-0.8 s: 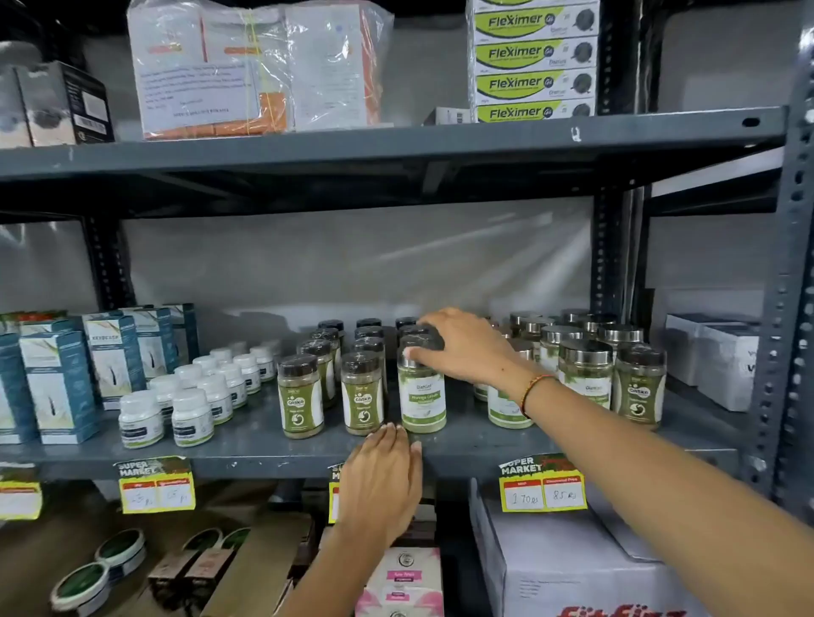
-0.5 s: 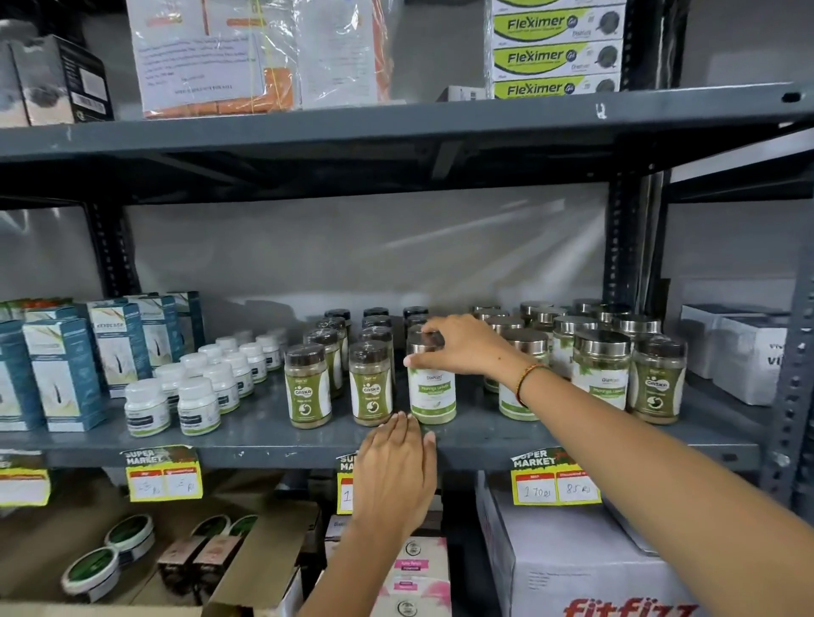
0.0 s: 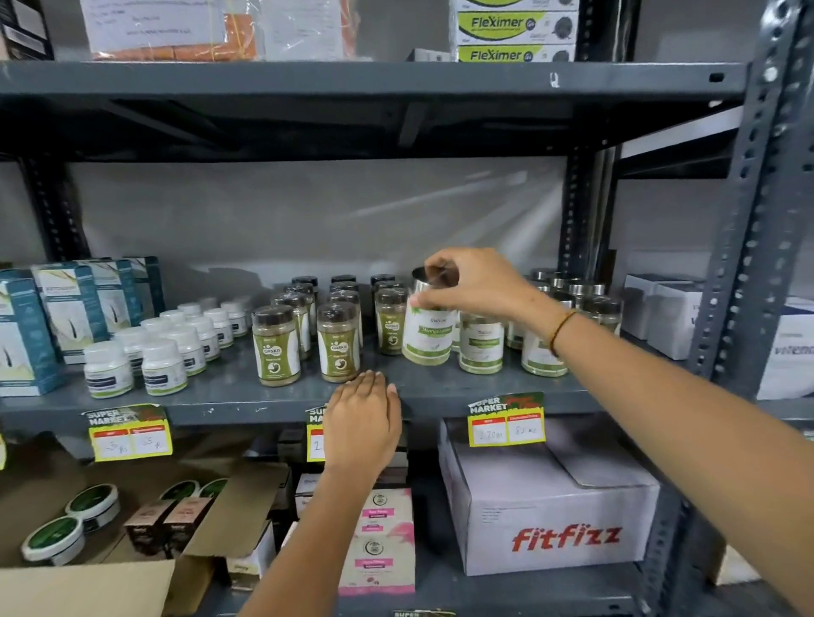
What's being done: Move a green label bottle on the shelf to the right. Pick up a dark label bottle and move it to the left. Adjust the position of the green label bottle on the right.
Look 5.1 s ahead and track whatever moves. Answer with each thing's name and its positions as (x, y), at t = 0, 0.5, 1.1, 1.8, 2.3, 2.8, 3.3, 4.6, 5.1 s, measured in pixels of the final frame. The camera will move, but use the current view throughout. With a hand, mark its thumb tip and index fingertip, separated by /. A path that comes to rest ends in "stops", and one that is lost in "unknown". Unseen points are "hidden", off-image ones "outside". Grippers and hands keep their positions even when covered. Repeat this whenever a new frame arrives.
green and white label bottle with silver lid: (429, 321) (651, 337) (659, 347) (647, 350) (647, 350) (647, 350) (647, 350) (654, 348) (636, 342)
dark olive label bottle with dark lid: (600, 326) (600, 326) (600, 326) (595, 335) (593, 301) (471, 249) (409, 336) stops
right hand: (407, 298)/(422, 272) (604, 291)/(617, 270) (616, 323)/(657, 312) (577, 324)/(580, 289) (578, 296)/(578, 258) (464, 247)/(463, 202) (396, 328)/(392, 292) (605, 293)/(632, 292) (602, 310)/(625, 295)

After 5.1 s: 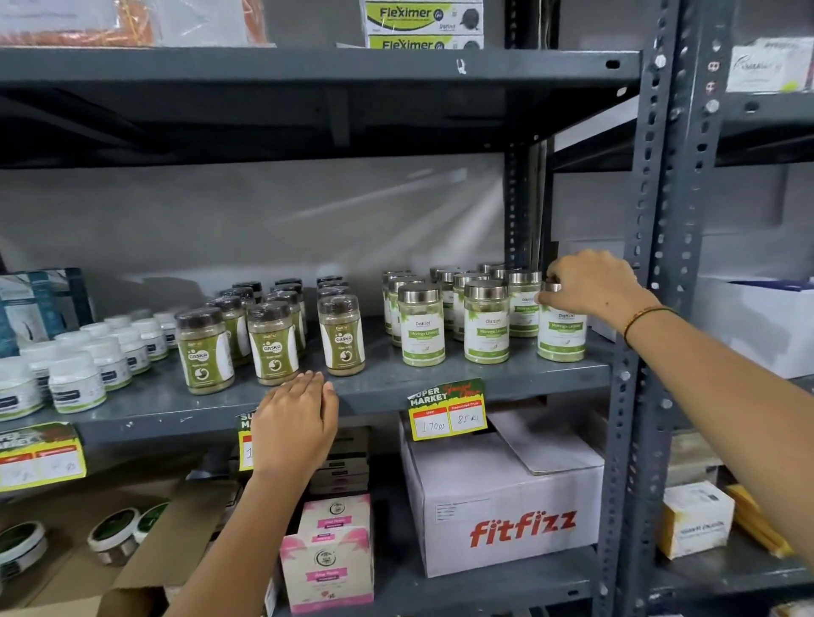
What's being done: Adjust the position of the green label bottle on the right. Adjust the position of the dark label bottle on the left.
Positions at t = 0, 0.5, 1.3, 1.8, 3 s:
right hand: (536, 295)/(557, 279) (523, 299)/(539, 273) (470, 305)/(481, 284) (467, 306)/(481, 269) (320, 325)/(330, 292)

